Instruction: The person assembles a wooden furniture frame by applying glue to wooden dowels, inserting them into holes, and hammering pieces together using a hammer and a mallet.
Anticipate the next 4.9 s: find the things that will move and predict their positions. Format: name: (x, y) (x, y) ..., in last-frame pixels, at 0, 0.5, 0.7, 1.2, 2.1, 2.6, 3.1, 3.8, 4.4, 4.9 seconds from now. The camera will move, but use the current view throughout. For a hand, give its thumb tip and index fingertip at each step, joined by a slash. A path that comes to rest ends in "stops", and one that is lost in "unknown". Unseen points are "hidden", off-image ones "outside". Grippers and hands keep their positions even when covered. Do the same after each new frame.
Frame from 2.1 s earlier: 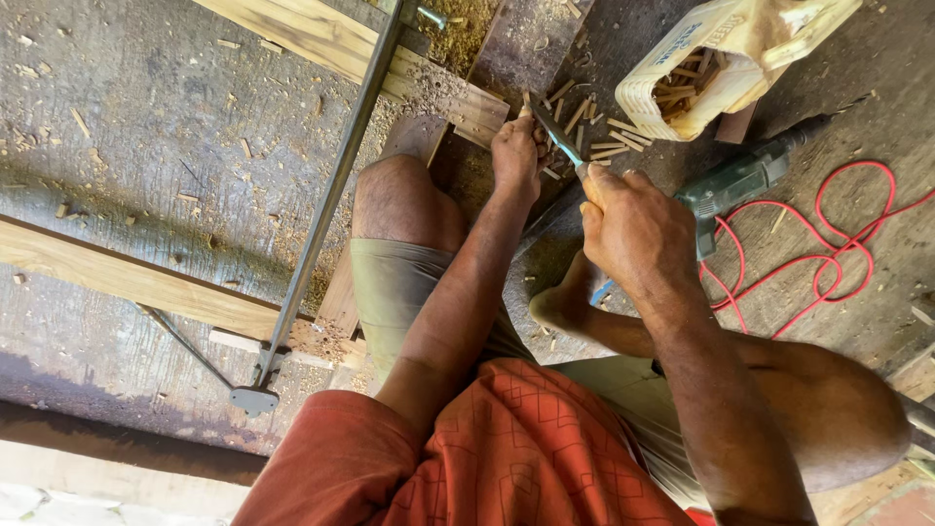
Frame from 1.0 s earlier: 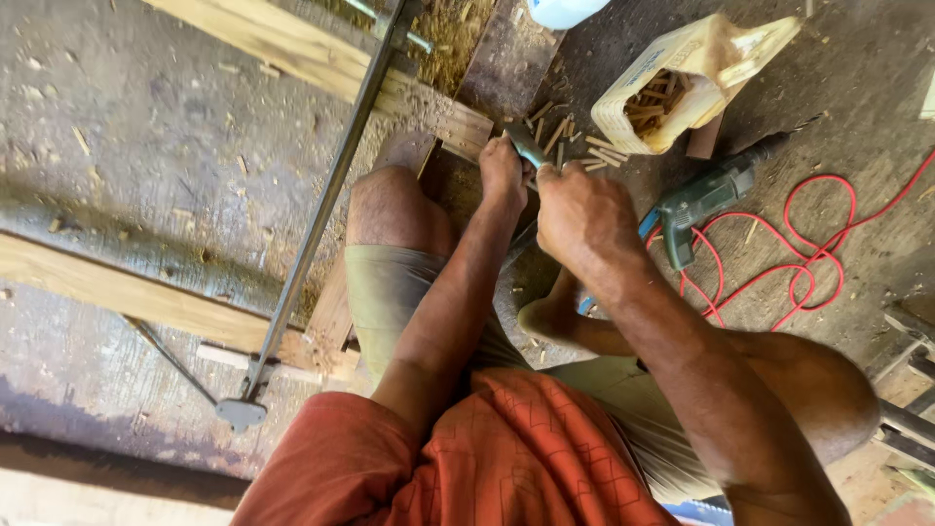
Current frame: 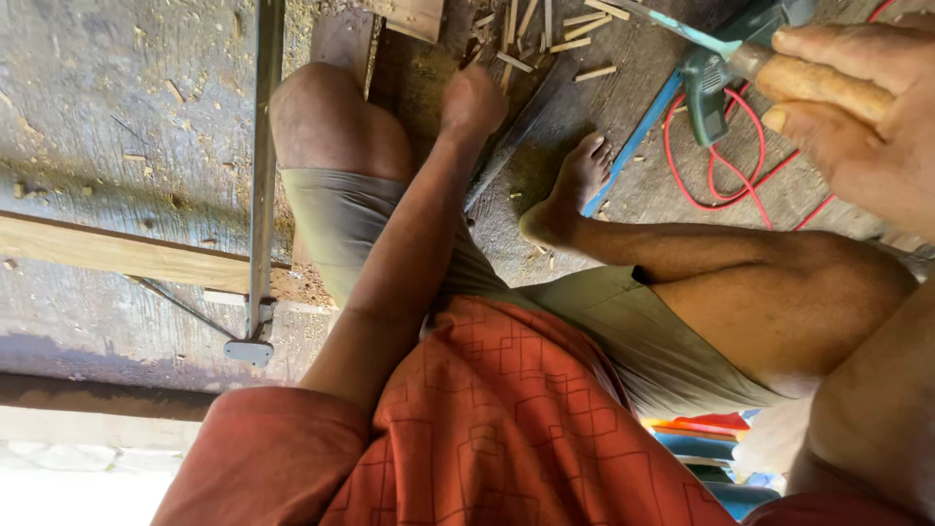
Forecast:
teal chisel with wooden handle: (723, 50) outside outside outside outside outside (569, 38) (500, 57) (468, 27) (517, 20)
short wooden dowel: hidden hidden hidden hidden outside outside (475, 2) outside outside outside
left hand: (497, 93)/(491, 93) (540, 83)/(529, 77) (583, 49)/(582, 36) (561, 42)/(572, 23) (541, 18)/(532, 10) (551, 13)/(536, 13) (490, 20)/(498, 32) (465, 11)/(485, 17) (466, 12)/(481, 7) outside
right hand: (780, 119)/(782, 39) outside outside outside (828, 87)/(875, 0) (832, 65)/outside (587, 98)/(601, 43) (514, 121)/(515, 64) (486, 82)/(488, 35) (540, 84)/(547, 22)

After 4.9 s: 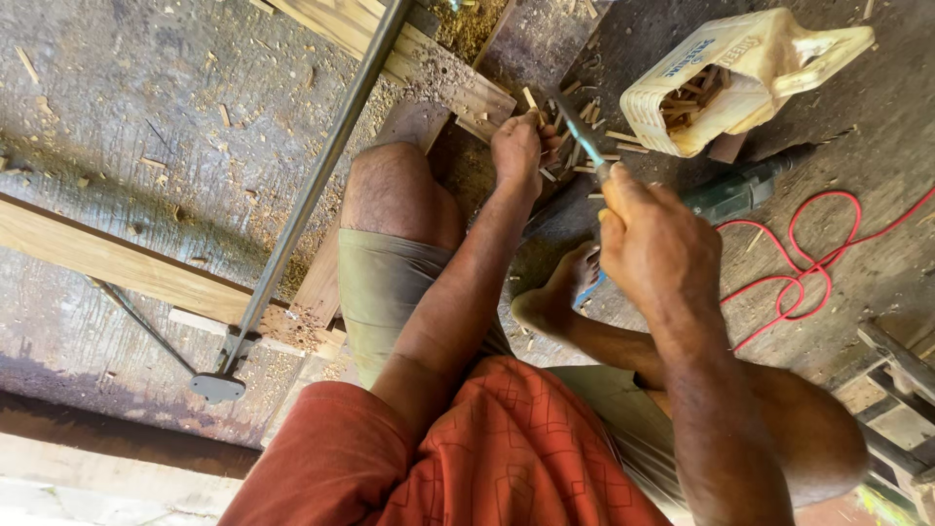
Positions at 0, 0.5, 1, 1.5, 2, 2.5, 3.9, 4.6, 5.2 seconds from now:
teal chisel with wooden handle: (599, 162) (583, 181) (581, 165) (551, 137) (713, 206) (902, 226) (906, 259) (856, 228) (862, 235)
long thin wooden stick: hidden hidden hidden hidden hidden hidden (644, 178) (663, 171) (603, 127)
left hand: (532, 110)/(542, 115) (529, 114)/(540, 124) (528, 117)/(540, 125) (526, 116)/(539, 123) (544, 161)/(536, 160) (567, 184)/(558, 179) (628, 202)/(628, 213) (644, 200)/(657, 208) (581, 151)/(582, 142)
right hand: (608, 217)/(622, 171) (591, 233)/(601, 187) (588, 218)/(592, 172) (565, 183)/(570, 159) (732, 269)/(751, 213) (892, 296)/outside (910, 326)/outside (857, 292)/(907, 252) (856, 301)/(908, 258)

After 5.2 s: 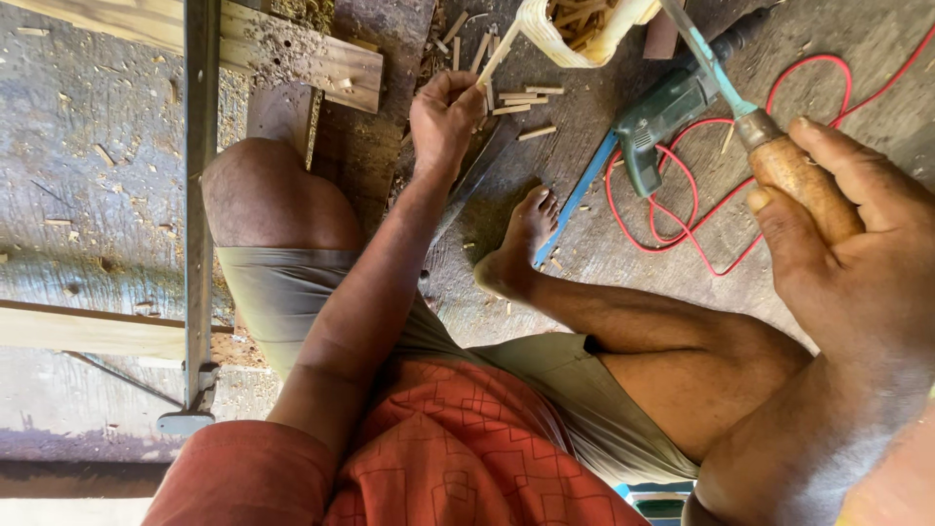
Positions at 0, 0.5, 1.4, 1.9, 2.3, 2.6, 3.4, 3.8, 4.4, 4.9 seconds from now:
teal chisel with wooden handle: (742, 110) (747, 142) (620, 141) (473, 143) (454, 147) (458, 141) (442, 142) (443, 141) (435, 142) (431, 127)
long thin wooden stick: (498, 56) (458, 33) stops
left hand: (477, 91)/(476, 80) (502, 93)/(508, 85) (425, 90)/(439, 91) (419, 82)/(431, 84) (416, 70)/(427, 82) (424, 64)/(431, 68) (420, 69)/(427, 71) (422, 67)/(430, 67) (418, 79)/(428, 82) (419, 80)/(428, 81)
right hand: (752, 193)/(801, 124) (771, 229)/(803, 165) (649, 208)/(673, 143) (492, 198)/(499, 143) (477, 202)/(475, 154) (474, 196)/(477, 152) (475, 205)/(462, 147) (473, 208)/(463, 150) (458, 200)/(451, 150) (458, 173)/(453, 128)

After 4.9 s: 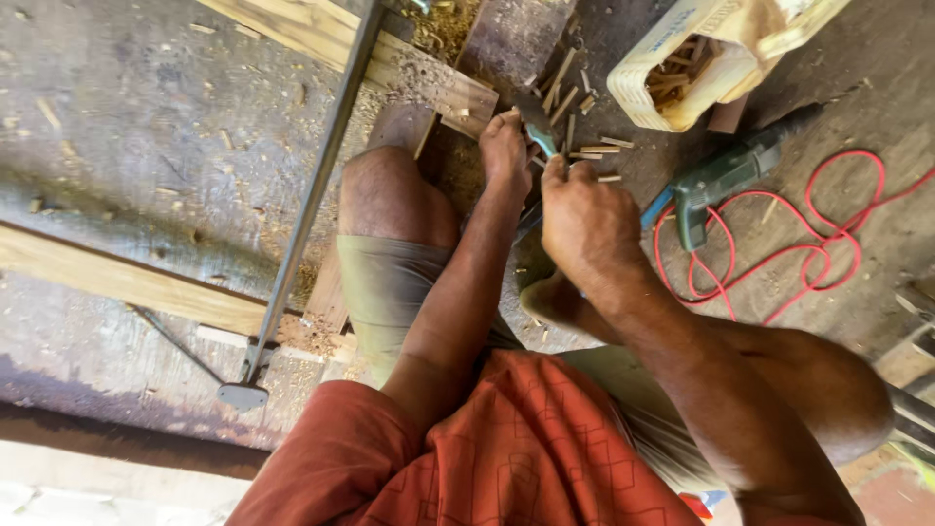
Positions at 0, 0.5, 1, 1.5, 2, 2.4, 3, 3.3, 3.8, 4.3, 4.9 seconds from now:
teal chisel with wooden handle: (551, 152) (568, 162) (560, 166) (547, 152) (567, 162) (565, 167) (549, 145) (566, 142) (574, 166) (563, 74) (563, 74)
short wooden dowel: (516, 111) (519, 104) (513, 116) (515, 107) (519, 102) (519, 104) (515, 110) (524, 110) (522, 109) (540, 110) (410, 97)
left hand: (515, 109)/(523, 111) (516, 108)/(524, 114) (516, 112)/(526, 122) (514, 104)/(524, 108) (518, 110)/(525, 115) (521, 114)/(533, 113) (515, 115)/(525, 115) (523, 126)/(531, 124) (524, 118)/(527, 124) (541, 122)/(543, 122) (295, 116)/(295, 128)
right hand: (568, 195)/(568, 155) (581, 210)/(581, 169) (585, 210)/(575, 165) (552, 189)/(556, 152) (576, 219)/(586, 171) (571, 223)/(577, 175) (564, 201)/(559, 156) (583, 179)/(593, 164) (567, 195)/(570, 204) (558, 153)/(558, 124) (424, 106)/(412, 110)

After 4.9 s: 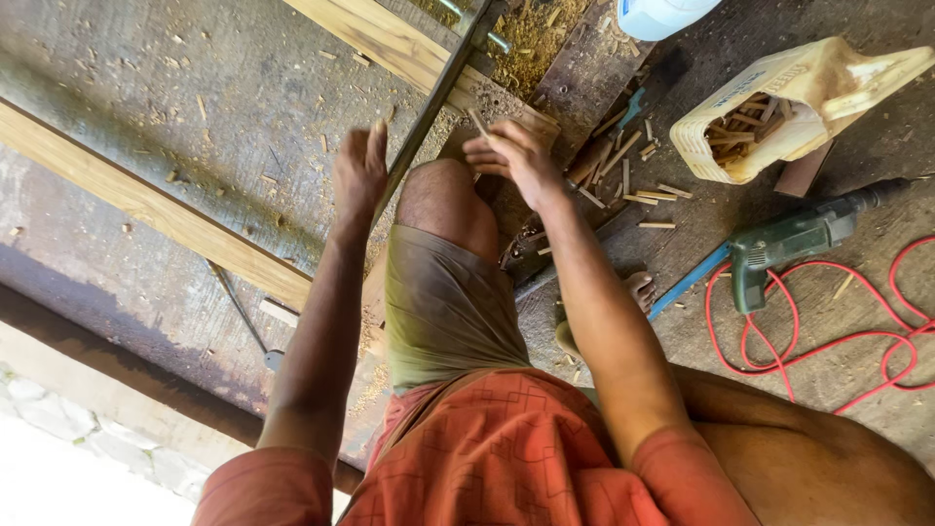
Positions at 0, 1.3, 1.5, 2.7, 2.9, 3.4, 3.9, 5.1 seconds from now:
ball-peen hammer with dark handle: (546, 275) (546, 275) (546, 275) (546, 275) (546, 275) (546, 275) (546, 275) (542, 210)
short wooden dowel: (479, 126) outside outside (629, 2) (510, 86) (474, 102) hidden hidden
left hand: (382, 129)/(380, 140) (401, 136)/(394, 168) (401, 135)/(397, 171) (405, 136)/(397, 163) (400, 135)/(397, 172) (397, 134)/(398, 177) (399, 160)/(397, 144) (400, 131)/(398, 169)
right hand: (490, 134)/(479, 137) outside outside (637, 15)/(642, 1) (523, 81)/(523, 74) (480, 106)/(487, 106) (573, 129)/(577, 146) (545, 237)/(561, 232)

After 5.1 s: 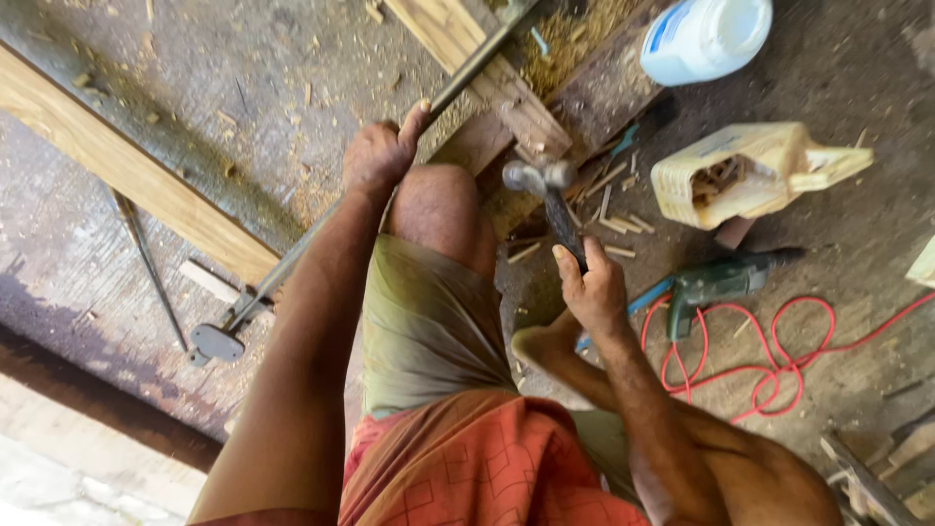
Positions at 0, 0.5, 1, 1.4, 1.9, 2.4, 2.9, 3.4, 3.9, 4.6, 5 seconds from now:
ball-peen hammer with dark handle: (562, 222) (545, 136) (541, 134) (540, 151) (540, 150) (553, 170) (561, 172) (564, 173) (605, 170) (526, 205) (506, 244)
left hand: (427, 105)/(403, 144) (426, 103)/(403, 140) (422, 106)/(402, 147) (429, 100)/(408, 141) (423, 113)/(406, 142) (418, 125)/(411, 110) (430, 106)/(400, 136) (437, 103)/(405, 133) (432, 110)/(402, 142) stops
right hand: (558, 249)/(572, 247) (544, 175)/(561, 171) (545, 173)/(558, 174) (544, 180)/(560, 177) (536, 183)/(553, 184) (550, 204)/(561, 202) (555, 211)/(564, 207) (555, 207)/(564, 208) (583, 188)/(598, 173) (532, 231)/(551, 217) (508, 269)/(530, 254)

